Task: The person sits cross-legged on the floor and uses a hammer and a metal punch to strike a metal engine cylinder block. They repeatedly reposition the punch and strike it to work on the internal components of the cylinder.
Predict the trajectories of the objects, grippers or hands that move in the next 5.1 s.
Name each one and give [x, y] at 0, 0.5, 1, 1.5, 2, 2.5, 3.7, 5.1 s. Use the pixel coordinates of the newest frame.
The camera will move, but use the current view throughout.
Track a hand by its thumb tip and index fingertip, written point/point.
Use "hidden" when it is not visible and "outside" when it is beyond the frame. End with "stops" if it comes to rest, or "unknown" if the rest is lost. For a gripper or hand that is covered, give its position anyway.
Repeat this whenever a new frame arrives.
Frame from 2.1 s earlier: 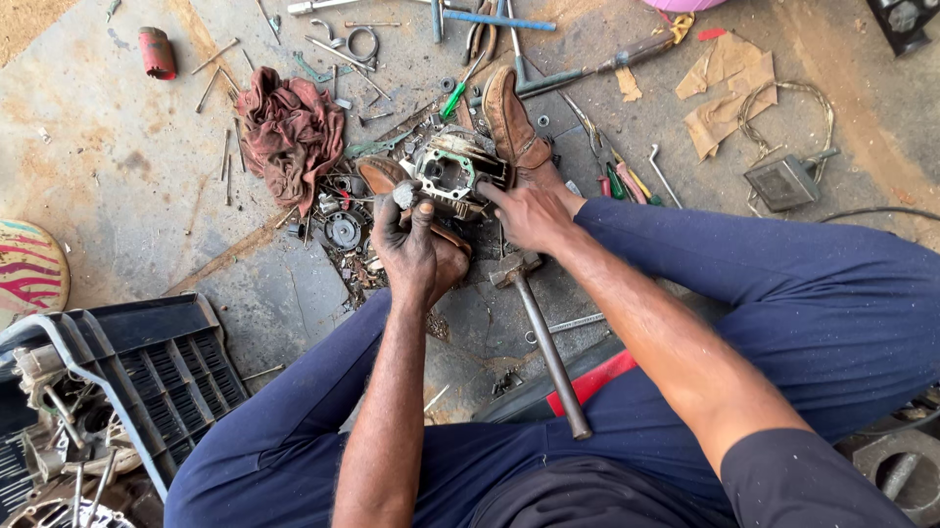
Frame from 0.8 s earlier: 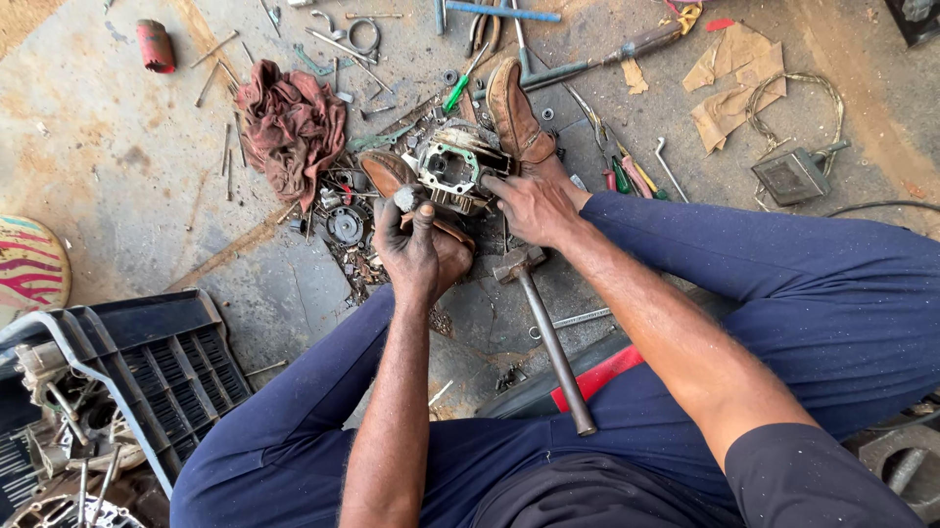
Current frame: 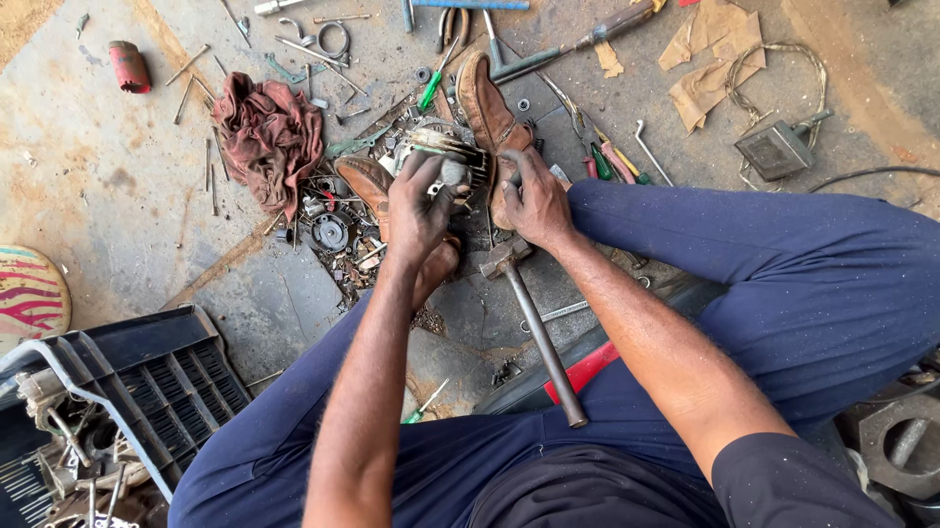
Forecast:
steel hammer: [536, 324] [536, 324] [536, 324] [536, 324] [536, 324] [536, 324] [553, 333] [552, 222]
metal punch: [445, 177] [487, 179] [488, 182] [485, 183] [491, 178] [487, 180] [491, 175] [489, 161]
left hand: [463, 181]/[458, 158] [484, 190]/[483, 141] [455, 205]/[458, 135] [451, 201]/[459, 135] [443, 191]/[460, 145] [452, 217]/[473, 133] [500, 180]/[503, 147] [492, 170]/[481, 142]
right hand: [509, 183]/[507, 152] [482, 205]/[501, 152] [488, 193]/[501, 177] [482, 194]/[494, 178] [491, 188]/[498, 171] [487, 191]/[494, 172] [525, 298]/[536, 308] [559, 245]/[547, 247]

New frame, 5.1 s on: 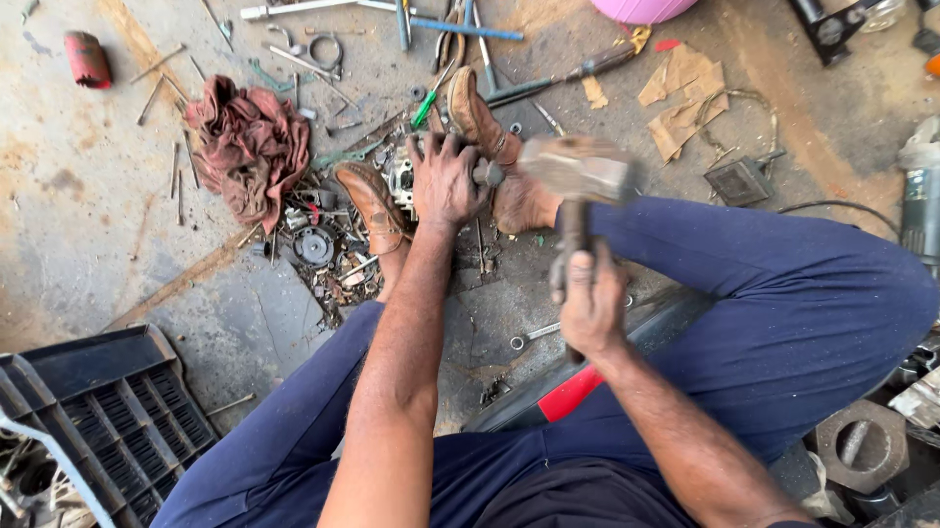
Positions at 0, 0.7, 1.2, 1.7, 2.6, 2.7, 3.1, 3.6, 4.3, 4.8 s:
steel hammer: [577, 235] [650, 219] [780, 254] [588, 268] [603, 272] [605, 272] [607, 271] [603, 267] [555, 238] [570, 258]
metal punch: [485, 175] [490, 170] [490, 179] [495, 209] [451, 179] [457, 173] [471, 172] [478, 186] [477, 188] [489, 188]
finned metal engine cylinder block: [429, 176] [429, 172] [426, 180] [424, 183] [460, 171] [460, 171] [460, 171] [442, 163] [429, 174] [430, 185]
left hand: [488, 184]/[477, 156] [483, 187]/[471, 149] [487, 185]/[470, 147] [501, 198]/[500, 165] [481, 173]/[451, 172] [485, 171]/[454, 165] [494, 183]/[470, 163] [481, 197]/[478, 158] [491, 187]/[464, 154] [487, 205]/[468, 146]
right hand: [579, 257]/[558, 260] [593, 223]/[590, 217] [638, 214]/[618, 211] [594, 256]/[574, 277] [609, 259]/[578, 285] [612, 259]/[580, 285] [612, 260]/[583, 287] [607, 256]/[579, 285] [551, 260]/[555, 265] [572, 254]/[575, 261]

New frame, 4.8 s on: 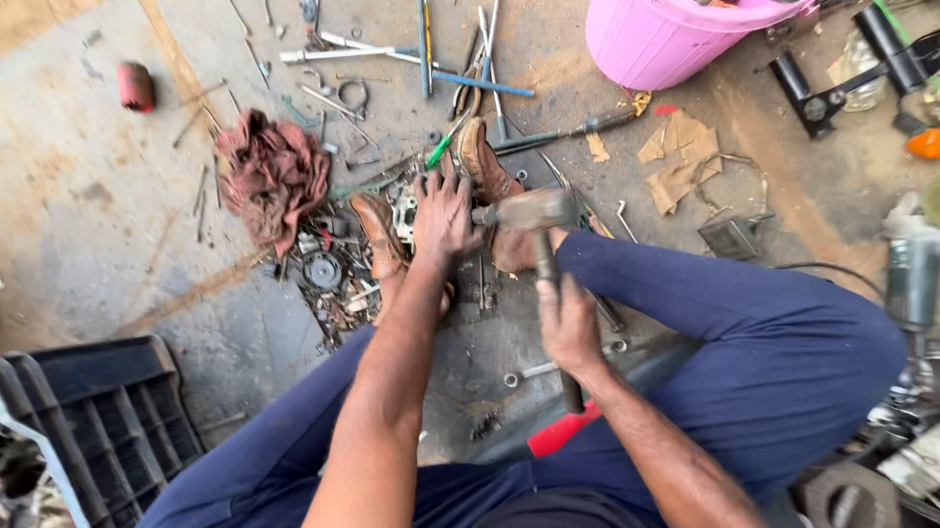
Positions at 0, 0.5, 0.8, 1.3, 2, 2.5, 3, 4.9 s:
steel hammer: [549, 282] [532, 296] [767, 270] [616, 300] [545, 364] [524, 383] [516, 382] hidden
metal punch: [482, 216] [482, 212] [490, 230] [486, 219] [489, 230] [476, 314] [504, 352] [504, 352]
left hand: [480, 232]/[466, 177] [485, 232]/[459, 182] [491, 237]/[462, 189] [483, 236]/[460, 183] [486, 232]/[473, 178] [492, 313]/[471, 309] [479, 329]/[456, 323] unknown
right hand: [551, 278]/[555, 286] [528, 299]/[536, 314] [615, 282]/[608, 297] [607, 314]/[602, 324] [530, 337]/[535, 364] [498, 364]/[506, 373] [494, 363]/[505, 372] unknown

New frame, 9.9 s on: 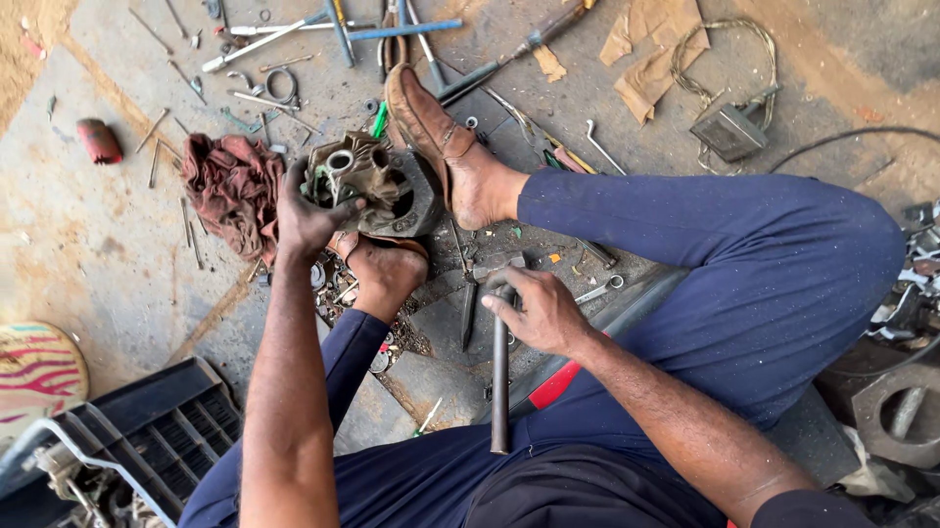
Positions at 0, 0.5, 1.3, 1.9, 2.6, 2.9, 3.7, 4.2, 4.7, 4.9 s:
metal punch: [468, 314] [468, 314] [468, 314] [468, 314] [468, 314] [468, 314] [466, 314] [396, 262] [390, 177] [399, 175]
finned metal engine cylinder block: [354, 176] [381, 196] [391, 201] stops
left hand: [363, 206]/[305, 158] [376, 231]/[358, 164] [374, 241]/[375, 169] [381, 234]/[362, 169] [379, 240]/[358, 173] [377, 240]/[361, 173] [470, 304]/[442, 296] [416, 268]/[410, 253] [400, 187]/[388, 165] [403, 194]/[394, 179]
right hand: [487, 303]/[494, 291] [482, 311]/[488, 294] [477, 323]/[484, 306] [480, 341]/[488, 321] [473, 385]/[479, 356] [469, 398]/[472, 371] [504, 310]/[518, 293] [498, 315]/[513, 296] stops

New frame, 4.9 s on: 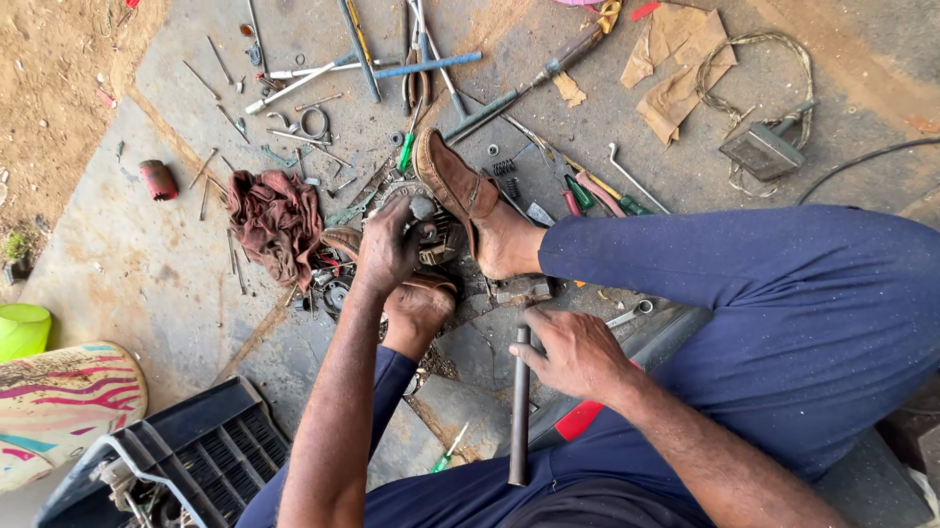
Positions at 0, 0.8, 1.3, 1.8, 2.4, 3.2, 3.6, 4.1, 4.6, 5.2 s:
steel hammer: [521, 370] [522, 370] [542, 370] [515, 288] outside [533, 280] [907, 207] [556, 320] [574, 309] [575, 317]
metal punch: [419, 211] [431, 220] [443, 210] [459, 201] [470, 203] [470, 216] [472, 211] [454, 213] [492, 310] [371, 233]
finned metal engine cylinder block: [419, 223] [403, 228] [402, 222] [412, 223] [409, 228] [401, 239] [400, 243] [390, 250] stops
left hand: [424, 227]/[414, 213] [445, 223]/[431, 207] [448, 216]/[437, 196] [454, 222]/[430, 192] [460, 227]/[421, 204] [469, 237]/[429, 205] [454, 234]/[419, 207] [448, 224]/[415, 195] [488, 310]/[483, 296] [402, 228]/[395, 225]
right hand: [516, 352]/[529, 329] [511, 363]/[537, 348] [514, 349]/[520, 358] [485, 315]/[510, 313] [614, 201]/[615, 221] [535, 296]/[547, 309] [585, 249]/[590, 254] [546, 314]/[552, 340] [574, 301]/[560, 330] [577, 306]/[559, 339]

